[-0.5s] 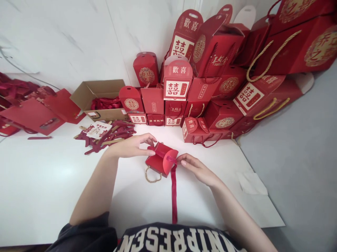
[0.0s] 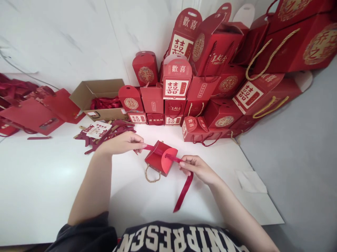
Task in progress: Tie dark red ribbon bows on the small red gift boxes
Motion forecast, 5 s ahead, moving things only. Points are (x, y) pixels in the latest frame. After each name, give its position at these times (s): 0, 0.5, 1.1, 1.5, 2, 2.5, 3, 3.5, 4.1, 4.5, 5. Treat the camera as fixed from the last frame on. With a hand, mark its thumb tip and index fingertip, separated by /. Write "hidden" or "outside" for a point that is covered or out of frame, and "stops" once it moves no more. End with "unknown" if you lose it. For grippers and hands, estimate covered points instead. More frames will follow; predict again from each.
small red gift box with gold rope handles: (161, 158) (161, 158) (165, 161) (166, 161) (166, 161) (166, 161) (166, 161) (172, 161) (174, 164) (176, 167) (178, 166)
dark red satin ribbon: (178, 161) (162, 150) (175, 152) (167, 140) (173, 140) (173, 139) (181, 128) (179, 131) (188, 131) (197, 132) (191, 133)
left hand: (147, 146)/(141, 154) (127, 148)/(122, 157) (134, 137)/(144, 135) (170, 135)/(168, 127) (175, 140)/(177, 139) (175, 138)/(177, 135) (173, 147)/(179, 146) (171, 160)/(174, 157) (173, 159)/(175, 158) (176, 163)/(179, 162) (179, 160)/(180, 159)
right hand: (180, 163)/(181, 168) (204, 144)/(206, 148) (232, 114)/(212, 127) (192, 134)/(194, 128) (180, 136)/(180, 133) (184, 130)/(180, 132) (194, 112)/(198, 120) (184, 108)/(190, 117) (203, 104)/(207, 114) (217, 110)/(219, 116) (203, 109)/(208, 120)

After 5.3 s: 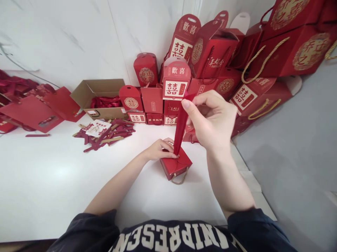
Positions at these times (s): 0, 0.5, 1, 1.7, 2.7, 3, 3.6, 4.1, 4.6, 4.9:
dark red satin ribbon: (181, 129) (176, 146) (178, 147) (187, 151) (173, 161) (170, 159) (180, 161) stops
right hand: (185, 100)/(188, 108) (186, 150)/(183, 152) (178, 150)/(175, 149) (183, 162)/(181, 164) (182, 157)/(184, 157) (186, 166)/(182, 168) (184, 152)/(179, 153) (183, 153)/(179, 153) (183, 153)/(178, 149) (184, 153)/(177, 148)

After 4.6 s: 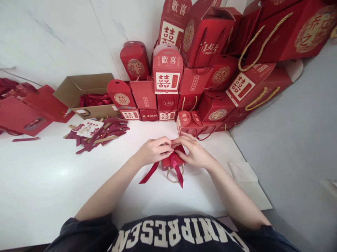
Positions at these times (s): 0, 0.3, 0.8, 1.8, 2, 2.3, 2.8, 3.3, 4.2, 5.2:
dark red satin ribbon: (173, 157) (173, 157) (174, 155) (176, 153) (177, 153) (176, 154) (177, 152) (176, 151) (169, 152) (167, 155)
left hand: (171, 152)/(172, 152) (170, 152)/(172, 152) (170, 152)/(172, 152) (171, 153)/(173, 153) (171, 153)/(173, 154) (171, 154)/(173, 153) (171, 153)/(174, 153) (171, 153)/(173, 153) (165, 152)/(165, 148) (152, 164)/(149, 164)
right hand: (179, 150)/(173, 147) (179, 150)/(172, 145) (180, 151)/(172, 143) (195, 143)/(194, 137) (198, 143)/(194, 145) (188, 148)/(190, 167) (186, 149)/(187, 146) (193, 146)/(191, 148) (184, 149)/(184, 143) (181, 154)/(187, 158)

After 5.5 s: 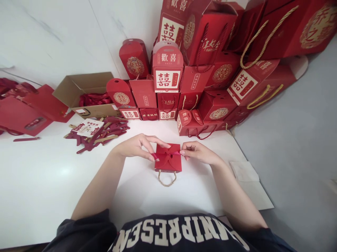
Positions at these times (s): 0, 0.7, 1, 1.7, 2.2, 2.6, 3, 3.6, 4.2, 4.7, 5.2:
left hand: (155, 161)/(155, 161) (171, 151)/(172, 155) (171, 157)/(169, 155) (170, 152)/(168, 154) (170, 151)/(164, 150) (170, 152)/(164, 151) (169, 151)/(164, 151) (170, 155)/(167, 150) (165, 152)/(167, 153) (163, 154)/(163, 153) (163, 153)/(161, 155)
right hand: (181, 152)/(186, 157) (180, 152)/(185, 157) (183, 152)/(182, 155) (170, 154)/(171, 145) (174, 148)/(173, 151) (172, 147)/(170, 150) (171, 153)/(169, 151) (173, 154)/(171, 154) (173, 151)/(170, 150) (170, 153)/(170, 154) (170, 153)/(171, 154)

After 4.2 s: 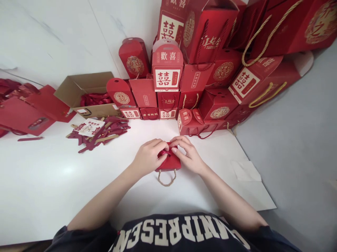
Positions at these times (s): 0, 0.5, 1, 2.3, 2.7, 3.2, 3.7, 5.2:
left hand: (165, 152)/(166, 153) (163, 153)/(162, 153) (163, 152)/(161, 155) (157, 159)/(160, 157) (153, 159)/(162, 156) (153, 152)/(163, 149) (160, 151)/(159, 156) (170, 153)/(166, 155)
right hand: (173, 151)/(169, 150) (170, 153)/(170, 153) (170, 152)/(171, 154) (178, 148)/(173, 144) (179, 151)/(177, 150) (176, 151)/(177, 156) (177, 149)/(177, 156) (185, 149)/(186, 143)

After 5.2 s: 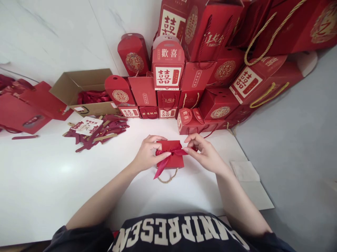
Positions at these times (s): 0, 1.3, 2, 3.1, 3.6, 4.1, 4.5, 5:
dark red satin ribbon: (172, 153) (172, 152) (168, 156) (168, 158) (168, 158) (169, 157) stops
left hand: (170, 153)/(166, 154) (170, 153)/(169, 153) (170, 166)/(167, 160) (166, 163)/(169, 157) (170, 165)/(168, 156) (168, 163)/(170, 155) (165, 150)/(164, 158) (165, 150)/(156, 159)
right hand: (186, 149)/(186, 143) (163, 174)/(159, 173) (170, 142)/(168, 149) (175, 150)/(179, 157) (175, 150)/(179, 157) (176, 147)/(177, 152) (175, 158)/(174, 156) (176, 154)/(185, 164)

